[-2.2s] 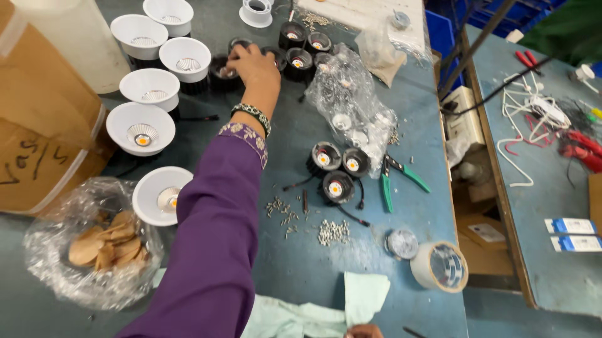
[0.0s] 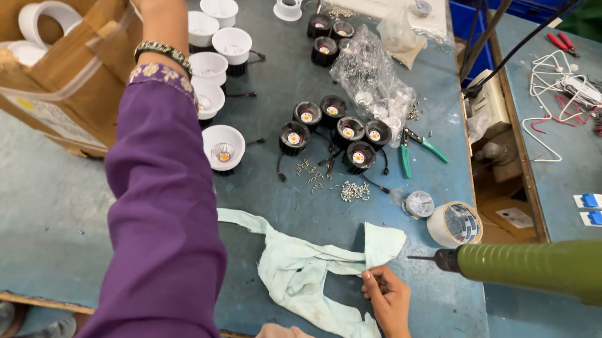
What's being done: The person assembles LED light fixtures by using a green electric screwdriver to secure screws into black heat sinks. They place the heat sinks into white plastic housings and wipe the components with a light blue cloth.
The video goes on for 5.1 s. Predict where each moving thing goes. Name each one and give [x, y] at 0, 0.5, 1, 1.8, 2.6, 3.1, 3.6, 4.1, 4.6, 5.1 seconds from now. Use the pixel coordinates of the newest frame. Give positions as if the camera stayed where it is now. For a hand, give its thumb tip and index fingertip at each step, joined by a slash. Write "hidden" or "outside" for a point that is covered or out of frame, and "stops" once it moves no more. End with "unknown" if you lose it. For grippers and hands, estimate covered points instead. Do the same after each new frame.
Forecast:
translucent plastic bottle: hidden [182, 30] [306, 130] [354, 240] [376, 202] [382, 206] [387, 134] [277, 62] [270, 80] [270, 80]
light blue cloth: [306, 272] [306, 272] [306, 272] [306, 272] [307, 270] [308, 268] [309, 265] [307, 269] [301, 276] [281, 285]
black LED heat sink: [293, 138] [293, 138] [293, 138] [293, 138] [293, 138] [293, 138] [293, 138] [293, 138] [290, 133] [319, 234]
left hand: [172, 9]/[166, 8] outside [306, 117]/[314, 117] [264, 282]/[256, 265] [285, 248]/[290, 238] [286, 248]/[292, 239] [286, 250]/[291, 242] [285, 254]/[289, 249] [283, 262]/[282, 253] [264, 267]/[252, 261]
right hand: [365, 274]/[365, 278] [358, 269]/[358, 273] [337, 269]/[357, 247] [341, 258]/[389, 233] [370, 223]/[346, 217] [366, 227]/[358, 219] [363, 156]/[419, 111] [254, 53]/[304, 23] [276, 142]/[305, 113] [298, 245]/[328, 207]

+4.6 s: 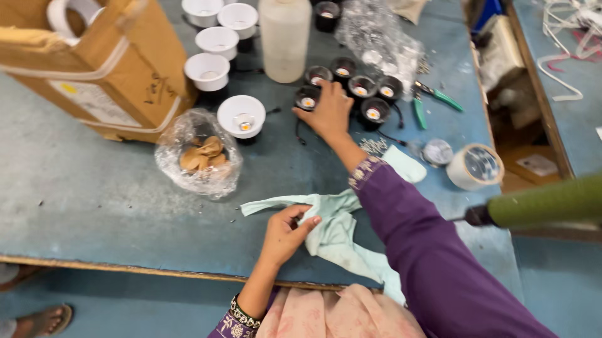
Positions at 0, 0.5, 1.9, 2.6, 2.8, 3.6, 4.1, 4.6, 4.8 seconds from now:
light blue cloth: [334, 228] [316, 235] [313, 233] [343, 238] [343, 240] [342, 237] [330, 238] [321, 241] [324, 236]
black LED heat sink: [308, 100] [348, 179] [346, 207] [348, 207] [348, 210] [343, 211] [344, 208] [346, 201] [330, 176]
left hand: [316, 218]/[314, 211] [300, 221]/[288, 218] [296, 222]/[283, 220] [354, 237]/[344, 218] [355, 236]/[347, 220] [343, 242]/[340, 222] [329, 235]/[333, 218] [314, 239]/[320, 225] [314, 239]/[319, 225]
right hand: [294, 111]/[319, 79] [330, 195]/[354, 156] [337, 222]/[340, 186] [346, 224]/[342, 187] [346, 224]/[339, 189] [343, 223]/[338, 189] [337, 222]/[339, 188] [335, 218]/[345, 177] [320, 194]/[329, 155]

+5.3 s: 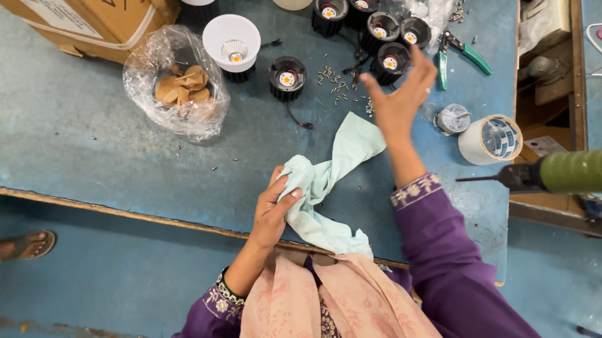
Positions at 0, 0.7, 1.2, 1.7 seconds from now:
light blue cloth: [315, 188] [313, 201] [340, 197] [340, 195]
black LED heat sink: [390, 63] [346, 174] stops
left hand: [298, 193]/[305, 181] [309, 187]/[316, 174] [350, 202]/[339, 187] [352, 208]/[339, 188]
right hand: [356, 81]/[404, 50] [343, 188]/[349, 148] [341, 199]/[349, 153] [341, 195]/[349, 154]

